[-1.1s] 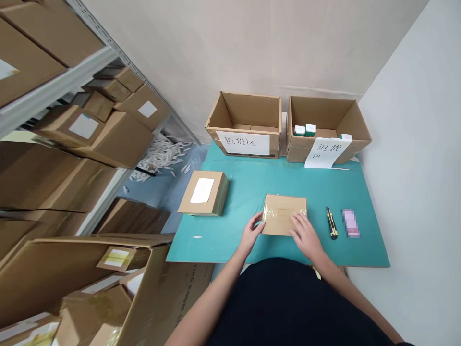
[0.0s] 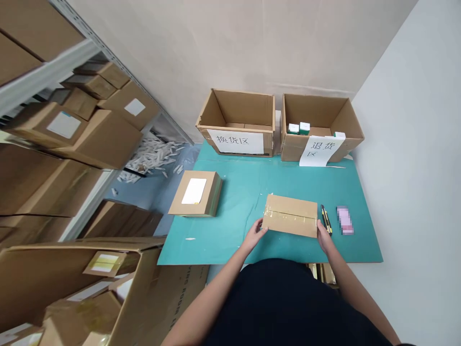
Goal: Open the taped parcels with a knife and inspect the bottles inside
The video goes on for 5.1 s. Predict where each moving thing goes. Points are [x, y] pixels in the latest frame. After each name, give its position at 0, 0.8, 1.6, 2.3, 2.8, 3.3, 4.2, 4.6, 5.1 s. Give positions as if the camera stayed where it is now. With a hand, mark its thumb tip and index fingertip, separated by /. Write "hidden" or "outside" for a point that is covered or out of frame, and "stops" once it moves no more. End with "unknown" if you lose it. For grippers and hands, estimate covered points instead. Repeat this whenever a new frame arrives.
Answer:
long taped cardboard parcel: [290, 215] [281, 215] stops
black and yellow utility knife: [326, 220] [326, 220] [306, 218] [283, 216] [275, 216] [275, 215] [276, 215] [279, 215] [293, 216]
left hand: [266, 227]/[265, 219] [258, 226]/[255, 220] [258, 225]/[256, 220] [262, 223]/[261, 218] stops

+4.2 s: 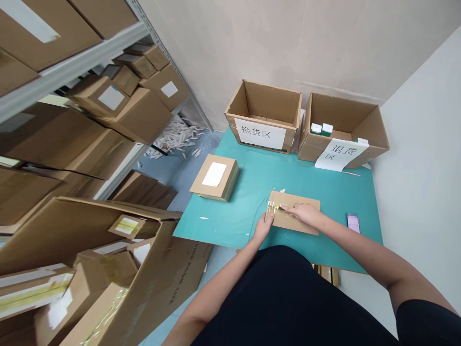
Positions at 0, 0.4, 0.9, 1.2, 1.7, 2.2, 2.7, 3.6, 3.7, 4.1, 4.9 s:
black and yellow utility knife: [288, 210] [291, 211] [304, 215] [319, 218] [332, 222] [337, 225] [342, 232] [331, 227] [331, 228] stops
left hand: [273, 214]/[273, 211] [273, 213]/[273, 211] [273, 214]/[272, 211] [273, 214]/[272, 212] [270, 214]/[270, 213] [270, 214]/[270, 213] [270, 215]/[262, 203] [293, 214]/[300, 206] [293, 214]/[300, 205] [293, 214]/[300, 199] [296, 212]/[299, 200]
right hand: [291, 213]/[281, 207] [294, 213]/[284, 208] [310, 218]/[299, 212] [324, 221]/[312, 216] [338, 228]/[327, 220] [343, 231]/[331, 222] [350, 237]/[339, 226] [332, 231]/[330, 221] [332, 231]/[329, 221] [330, 231]/[328, 221] [334, 233]/[328, 224]

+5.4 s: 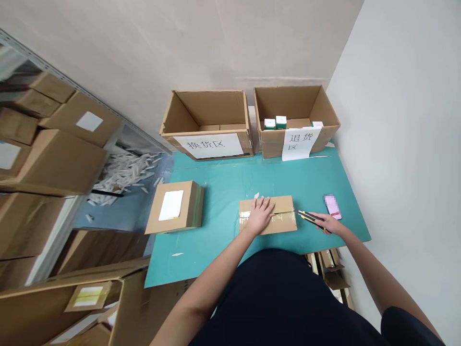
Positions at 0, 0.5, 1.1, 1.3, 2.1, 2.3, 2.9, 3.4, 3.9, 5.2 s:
black and yellow utility knife: [311, 218] [312, 223] [311, 222] [311, 222] [310, 231] [311, 223] [296, 192] [296, 201] [294, 188] [300, 205]
left hand: [273, 214]/[274, 204] [272, 214]/[276, 208] [278, 233]/[278, 214] [277, 235]/[278, 215] [277, 233]/[278, 214] [277, 232]/[278, 213] [267, 233]/[269, 217] [264, 228]/[259, 216] [275, 222]/[267, 207] [269, 228]/[269, 208]
right hand: [313, 221]/[308, 212] [313, 225]/[309, 216] [313, 224]/[308, 215] [313, 224]/[309, 215] [313, 231]/[308, 223] [315, 226]/[311, 218] [294, 197]/[293, 195] [293, 207]/[294, 206] [290, 194]/[290, 191] [296, 210]/[296, 207]

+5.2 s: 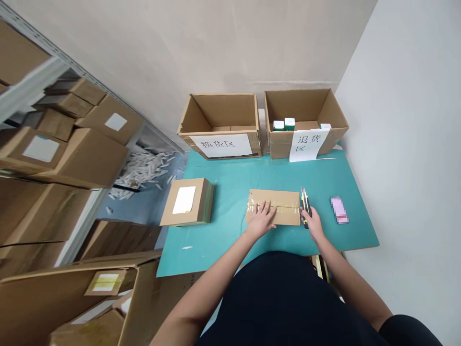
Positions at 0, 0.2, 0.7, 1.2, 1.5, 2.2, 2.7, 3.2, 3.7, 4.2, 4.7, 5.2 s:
black and yellow utility knife: [306, 205] [306, 202] [311, 213] [311, 213] [311, 214] [313, 223] [316, 220] [313, 219] [313, 218] [313, 218] [313, 223] [315, 222]
left hand: [274, 227]/[276, 207] [277, 225]/[276, 206] [272, 224]/[274, 205] [272, 224]/[274, 203] [272, 225]/[272, 204] [272, 227]/[272, 206] [273, 227]/[272, 207] [271, 217]/[271, 202] [273, 206]/[272, 192] [273, 229]/[276, 201] [275, 230]/[281, 209] [277, 231]/[279, 210]
right hand: [302, 210]/[302, 207] [303, 207]/[304, 204] [310, 219]/[311, 216] [310, 218]/[310, 215] [310, 220]/[311, 217] [311, 229]/[312, 227] [314, 227]/[315, 224] [311, 224]/[312, 222] [312, 224]/[313, 222] [311, 224]/[312, 222] [310, 228]/[312, 227] [314, 229]/[316, 227]

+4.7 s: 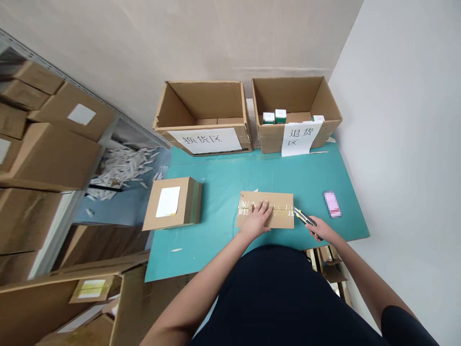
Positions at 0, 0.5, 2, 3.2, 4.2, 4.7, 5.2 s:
black and yellow utility knife: [306, 220] [308, 219] [309, 229] [308, 228] [312, 212] [311, 213] [306, 206]
left hand: [269, 228]/[274, 207] [270, 229]/[272, 208] [270, 232]/[272, 212] [270, 230]/[271, 210] [274, 229]/[274, 208] [273, 227]/[273, 208] [264, 226]/[265, 213]
right hand: [304, 225]/[306, 224] [308, 226]/[309, 223] [309, 235]/[312, 234] [306, 233]/[307, 232] [310, 219]/[313, 212] [309, 219]/[311, 213] unknown

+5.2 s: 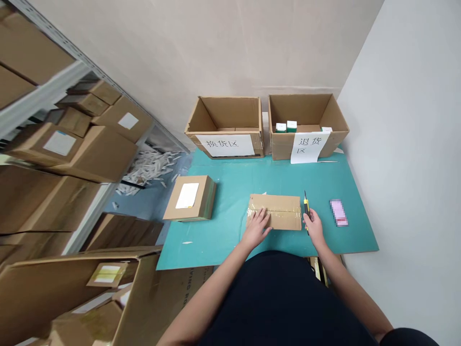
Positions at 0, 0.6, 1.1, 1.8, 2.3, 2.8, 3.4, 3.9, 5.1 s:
long taped cardboard parcel: [274, 211] [275, 210] [277, 203] [278, 213] [278, 213] [276, 205] [277, 213] [277, 220] [280, 219]
black and yellow utility knife: [312, 211] [305, 200] [310, 200] [316, 207] [318, 210] [318, 209] [318, 209] [319, 212] [274, 214]
left hand: [270, 227]/[271, 214] [254, 195]/[258, 201] [256, 211]/[254, 201] [257, 204]/[256, 204] [256, 203]/[254, 204] [252, 193]/[254, 193] [253, 217]/[250, 216] [255, 229]/[250, 227] [261, 229]/[258, 223]

